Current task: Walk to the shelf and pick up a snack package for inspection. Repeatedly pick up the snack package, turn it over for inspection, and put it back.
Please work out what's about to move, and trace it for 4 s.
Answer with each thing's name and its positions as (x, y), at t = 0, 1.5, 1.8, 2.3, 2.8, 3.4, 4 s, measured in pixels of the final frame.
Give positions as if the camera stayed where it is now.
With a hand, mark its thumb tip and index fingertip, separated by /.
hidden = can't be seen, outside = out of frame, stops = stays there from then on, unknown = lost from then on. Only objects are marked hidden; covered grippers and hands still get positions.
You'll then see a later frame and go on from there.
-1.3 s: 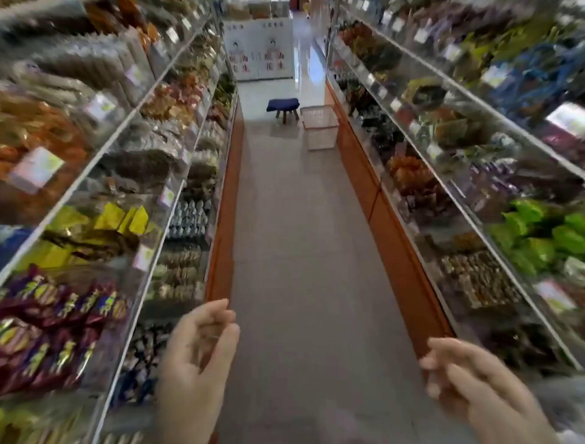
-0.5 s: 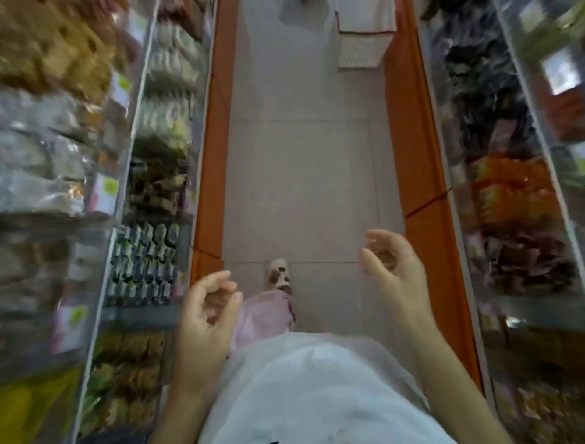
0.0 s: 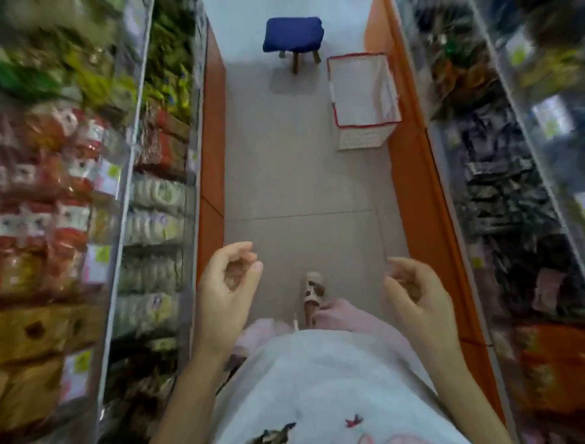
left hand: (256, 264)/(254, 243) outside outside outside outside outside outside
right hand: (383, 279)/(387, 259) outside outside outside outside outside outside

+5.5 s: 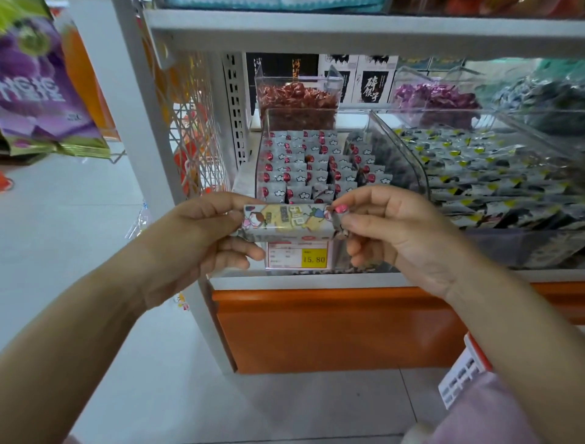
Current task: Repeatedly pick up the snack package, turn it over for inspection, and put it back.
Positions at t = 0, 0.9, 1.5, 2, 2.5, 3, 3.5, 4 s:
small cartoon-printed snack packet: (291, 221) (305, 225) (304, 237) (309, 236) (309, 218) (319, 179) (282, 205) (275, 223)
left hand: (247, 214)/(275, 215) (282, 228)/(294, 202) (283, 215)/(294, 222) (287, 211)/(304, 220) (297, 230)/(301, 200) (279, 235)/(262, 164) (279, 245)/(262, 164) (277, 225)/(262, 161)
right hand: (339, 226)/(329, 211) (330, 214)/(325, 200) (326, 207)/(323, 216) (334, 208)/(332, 214) (347, 190)/(336, 207) (338, 164)/(338, 161) (263, 207)/(275, 176) (284, 180)/(274, 184)

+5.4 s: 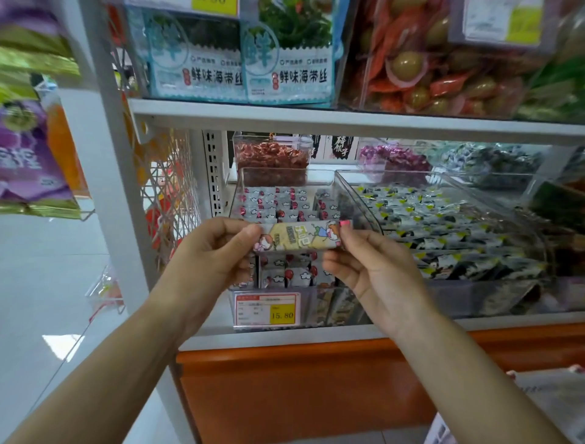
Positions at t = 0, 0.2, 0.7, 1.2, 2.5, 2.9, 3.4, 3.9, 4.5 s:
small cartoon-printed snack packet: (298, 235) (296, 232) (299, 232) (299, 242) (300, 263) (288, 239) (289, 231) (249, 250) (245, 260)
left hand: (257, 231)/(262, 236) (251, 225)/(255, 235) (253, 239)/(264, 217) (273, 245)/(275, 225) (280, 259)/(278, 249) (259, 227)/(267, 223) (245, 271)/(242, 269) (236, 275)/(236, 264) (231, 252)/(238, 238)
right hand: (340, 232)/(330, 238) (344, 237)/(333, 238) (345, 234)/(337, 228) (330, 239)/(336, 243) (325, 238)/(321, 253) (317, 248)/(312, 216) (303, 206)/(306, 214) (229, 254)/(238, 249) (238, 233)/(239, 229)

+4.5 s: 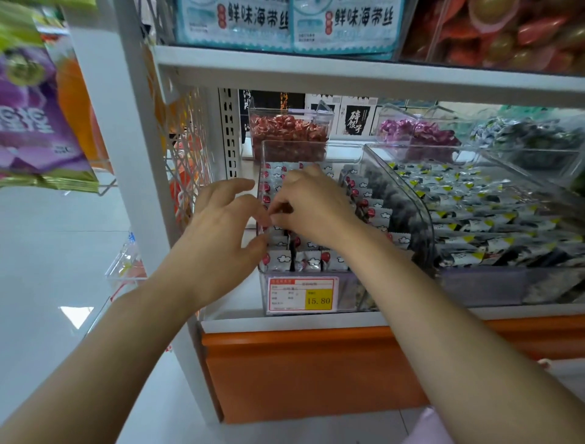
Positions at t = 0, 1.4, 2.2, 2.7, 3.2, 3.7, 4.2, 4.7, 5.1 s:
small cartoon-printed snack packet: (277, 223) (361, 205) (366, 211) (357, 230) (351, 245) (352, 241) (341, 207) (316, 198) (276, 227)
left hand: (262, 231)/(269, 217) (289, 199)/(301, 216) (303, 223)/(305, 223) (315, 214)/(317, 202) (321, 215)/(304, 236) (324, 232)/(319, 218) (292, 188)/(300, 186) (280, 238)/(278, 234) (260, 231)/(255, 199)
right hand: (266, 211)/(266, 207) (390, 219)/(388, 211) (409, 189)/(394, 205) (365, 219)/(361, 218) (358, 211)/(356, 224) (361, 216)/(356, 230) (360, 220)/(349, 191) (313, 181)/(326, 179) (269, 220)/(263, 222)

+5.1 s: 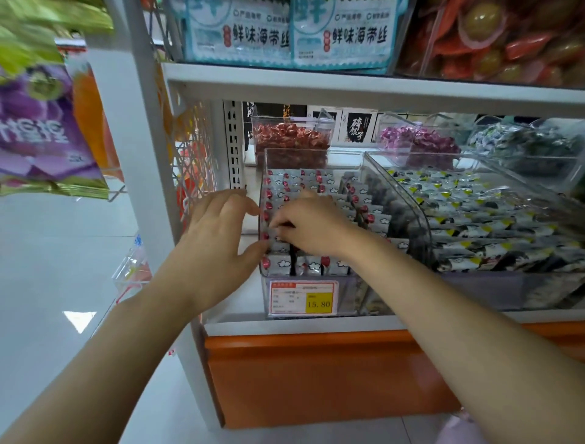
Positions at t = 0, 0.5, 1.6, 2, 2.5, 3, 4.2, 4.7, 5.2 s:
small cartoon-printed snack packet: hidden (274, 215) (347, 215) (349, 217) (350, 225) (350, 230) (335, 250) (356, 202) (323, 185)
left hand: (263, 237)/(257, 205) (263, 233)/(258, 203) (296, 210)/(304, 221) (299, 226)/(308, 225) (301, 227)/(305, 223) (323, 236)/(313, 207) (305, 223)/(305, 244) (274, 211)/(286, 183) (295, 229)/(288, 224)
right hand: (271, 225)/(265, 228) (264, 216)/(267, 214) (388, 215)/(382, 201) (390, 223)/(397, 206) (390, 204)/(389, 214) (372, 220)/(372, 215) (358, 227)/(351, 234) (377, 192)/(372, 199) (327, 169)/(329, 173)

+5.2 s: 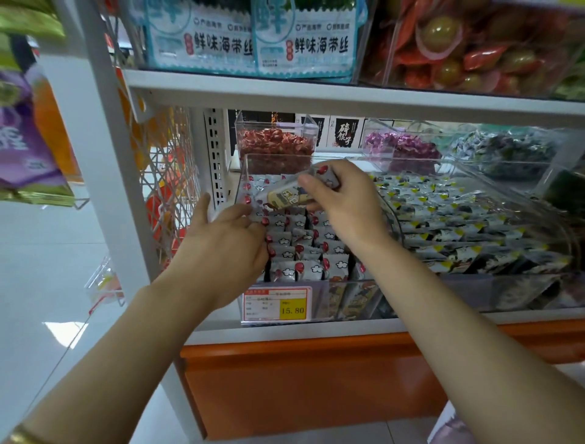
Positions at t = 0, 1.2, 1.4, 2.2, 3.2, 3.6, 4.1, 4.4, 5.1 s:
small cartoon-printed snack packet: (294, 190) (249, 225) (249, 225) hidden hidden hidden hidden hidden hidden
small cartoon-printed snack packet: hidden (253, 208) (258, 193) (302, 215) (305, 216) (306, 224) (312, 242) (305, 250) (309, 251)
left hand: (268, 235)/(265, 230) (243, 224)/(239, 180) (239, 216)/(232, 173) (249, 199)/(264, 212) (254, 203)/(259, 218) (270, 222)/(269, 195) (290, 232)/(288, 220) (281, 228)/(275, 244) (288, 247)/(289, 224)
right hand: (300, 175)/(303, 179) (244, 204)/(247, 202) (260, 166)/(260, 169) (347, 221)/(347, 208) (350, 215)/(342, 197) (337, 221)/(331, 200) (328, 217)/(324, 227) (319, 224)/(315, 228) (328, 228)/(321, 239)

